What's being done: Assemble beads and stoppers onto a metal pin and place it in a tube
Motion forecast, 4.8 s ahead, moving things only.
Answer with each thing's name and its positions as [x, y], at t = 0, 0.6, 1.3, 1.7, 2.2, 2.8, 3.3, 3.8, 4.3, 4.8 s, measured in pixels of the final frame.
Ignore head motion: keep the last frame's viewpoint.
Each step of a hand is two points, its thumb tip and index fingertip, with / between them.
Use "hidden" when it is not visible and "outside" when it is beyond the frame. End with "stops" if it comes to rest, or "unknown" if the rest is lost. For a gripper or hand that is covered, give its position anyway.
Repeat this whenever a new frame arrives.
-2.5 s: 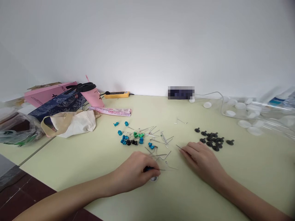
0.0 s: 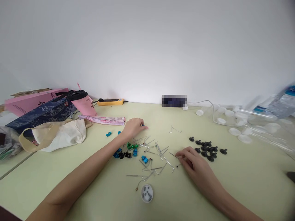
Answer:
thin metal pin: [174, 155] [177, 155] [177, 155] [177, 155] [181, 157] [172, 135] [157, 132] [158, 131] hidden hidden
left hand: [147, 127]/[144, 128] [142, 123]/[144, 125] [138, 150]/[138, 149] [140, 138]/[139, 141] [137, 136]/[140, 140] [157, 131]/[160, 134] [136, 128]/[140, 125] [133, 139]/[135, 141] [136, 131]/[142, 135] [133, 145]/[135, 149]
right hand: [182, 157]/[178, 160] [185, 156]/[177, 156] [183, 157]/[177, 154] [183, 156]/[177, 154] [200, 164]/[191, 166] [185, 143]/[181, 147] [161, 134]/[160, 130] [161, 131]/[163, 131] [152, 132]/[148, 130] [161, 130]/[161, 132]

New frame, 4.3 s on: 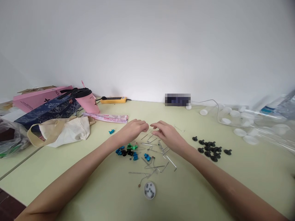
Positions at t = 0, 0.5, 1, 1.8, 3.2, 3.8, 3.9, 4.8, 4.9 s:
blue bead: [145, 126] [145, 126] [145, 126] [145, 126] [187, 145] [202, 149] [203, 150] [204, 147] [204, 147]
green bead: [135, 148] [135, 148] [135, 148] [135, 148] [135, 148] [135, 148] [135, 148] [134, 141] [139, 138]
pile of black stoppers: [212, 149] [212, 149] [212, 149] [212, 149] hidden [224, 151] [223, 155] [225, 157] [225, 157]
left hand: [139, 129]/[145, 133] [136, 142]/[138, 146] [135, 144]/[136, 144] [143, 134]/[140, 139] [189, 148]/[185, 147] [206, 153]/[199, 142] [203, 150]/[196, 139] [133, 140]/[134, 142] [138, 138]/[138, 140]
right hand: [154, 130]/[151, 129] [163, 129]/[164, 130] [167, 132]/[169, 131] [152, 132]/[151, 135] [196, 146]/[192, 143] [219, 156]/[213, 144] [221, 154]/[217, 140] [200, 175]/[194, 161] [204, 169]/[199, 156]

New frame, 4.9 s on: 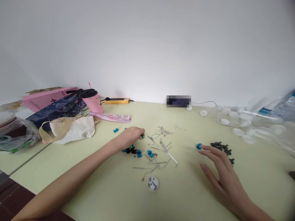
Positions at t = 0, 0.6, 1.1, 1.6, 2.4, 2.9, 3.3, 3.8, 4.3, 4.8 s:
green bead: [143, 136] [201, 154] [201, 147] [196, 142] stops
blue bead: [139, 153] [139, 153] [139, 153] [139, 153] [183, 150] [199, 157] [198, 152] [197, 147] stops
green bead: [132, 147] [132, 147] [132, 147] [132, 147] [132, 147] [132, 147] [132, 147] [135, 146] [137, 146] [142, 137]
blue bead: [150, 153] [150, 153] [150, 153] [150, 153] [150, 153] [150, 153] [150, 153] [150, 153] [150, 153] [167, 152]
left hand: [141, 136]/[141, 138] [202, 157]/[200, 154] [204, 149]/[200, 144] [160, 130]/[157, 131] [184, 154]/[188, 154] [190, 152]/[197, 151] [138, 141]/[138, 142] [136, 154]/[136, 154] [134, 144]/[135, 143] [143, 139]/[140, 140]
right hand: [204, 164]/[199, 152] [233, 147]/[229, 141] [228, 149]/[224, 144] [223, 156]/[218, 147] [207, 163]/[200, 155] [207, 162]/[199, 156] [199, 159]/[191, 155] [201, 157]/[193, 150] [185, 159]/[178, 154] [152, 149]/[151, 152]

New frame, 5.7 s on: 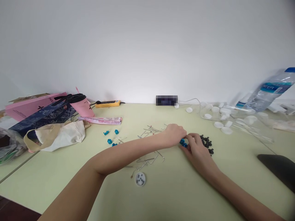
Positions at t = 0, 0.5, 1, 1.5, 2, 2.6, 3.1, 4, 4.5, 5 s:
green bead: [165, 137] [184, 138] stops
black bead: [117, 151] [117, 151] [117, 151] [116, 151] [122, 138] [182, 148] [181, 147] [180, 144] stops
black bead: [120, 154] [120, 154] [120, 154] [117, 157] [122, 148] [187, 150] [186, 149] [184, 146] stops
blue bead: [113, 150] [113, 150] [113, 150] [113, 150] [113, 150] [113, 150] [113, 150] [156, 144] [191, 153] [190, 149]
blue bead: [115, 145] [115, 145] [115, 145] [115, 145] [115, 145] [115, 145] [115, 145] [135, 137] [182, 149] [181, 148]
left hand: [177, 137]/[178, 140] [182, 140]/[184, 137] [137, 130]/[139, 130] [114, 151]/[119, 149] [124, 139]/[123, 140] [182, 150]/[178, 149] [130, 129]/[129, 132] [138, 140]/[140, 140] [185, 154]/[183, 146] [173, 146]/[171, 139]
right hand: [184, 145]/[183, 141] [186, 143]/[185, 141] [186, 146]/[186, 140] [129, 156]/[130, 160] [128, 151]/[126, 152] [189, 152]/[188, 150] [171, 153]/[167, 152] [157, 147]/[152, 147] [190, 154]/[188, 150] [190, 150]/[190, 148]

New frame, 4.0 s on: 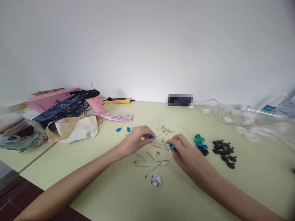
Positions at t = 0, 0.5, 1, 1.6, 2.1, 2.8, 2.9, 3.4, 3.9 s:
blue bead: [172, 147] [210, 159] [208, 155] stops
blue bead: [151, 137] [201, 154] stops
blue bead: [118, 130] [118, 130] [118, 130] [118, 129] [143, 137] [209, 158] [204, 158] stops
blue bead: [129, 130] [129, 130] [129, 130] [129, 130] [148, 130] [213, 163] stops
blue bead: [128, 142] [128, 142] [128, 142] [128, 142] [128, 142] [128, 142] [128, 142] [129, 144] [188, 173]
left hand: [154, 141]/[155, 140] [203, 160]/[202, 150] [190, 149]/[188, 142] [119, 130]/[120, 128] [137, 123]/[140, 121] [203, 162]/[208, 158] [196, 155]/[198, 150] [126, 145]/[127, 145] [195, 189]/[190, 169]
right hand: [174, 149]/[168, 149] [209, 160]/[206, 155] [208, 156]/[208, 153] [135, 135]/[130, 131] [148, 133]/[145, 132] [213, 164]/[211, 159] [215, 164]/[213, 158] [192, 167]/[185, 165] [186, 175]/[183, 177]

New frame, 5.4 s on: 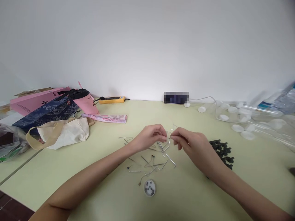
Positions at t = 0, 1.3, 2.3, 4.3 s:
bunch of metal pins: [167, 142] [165, 147] [164, 148] hidden
left hand: [165, 138]/[164, 139] [160, 138]/[162, 134] [143, 136]/[144, 138] [148, 150]/[152, 151]
right hand: [175, 136]/[175, 144] [171, 133]/[169, 144] [167, 139]/[172, 151] unknown

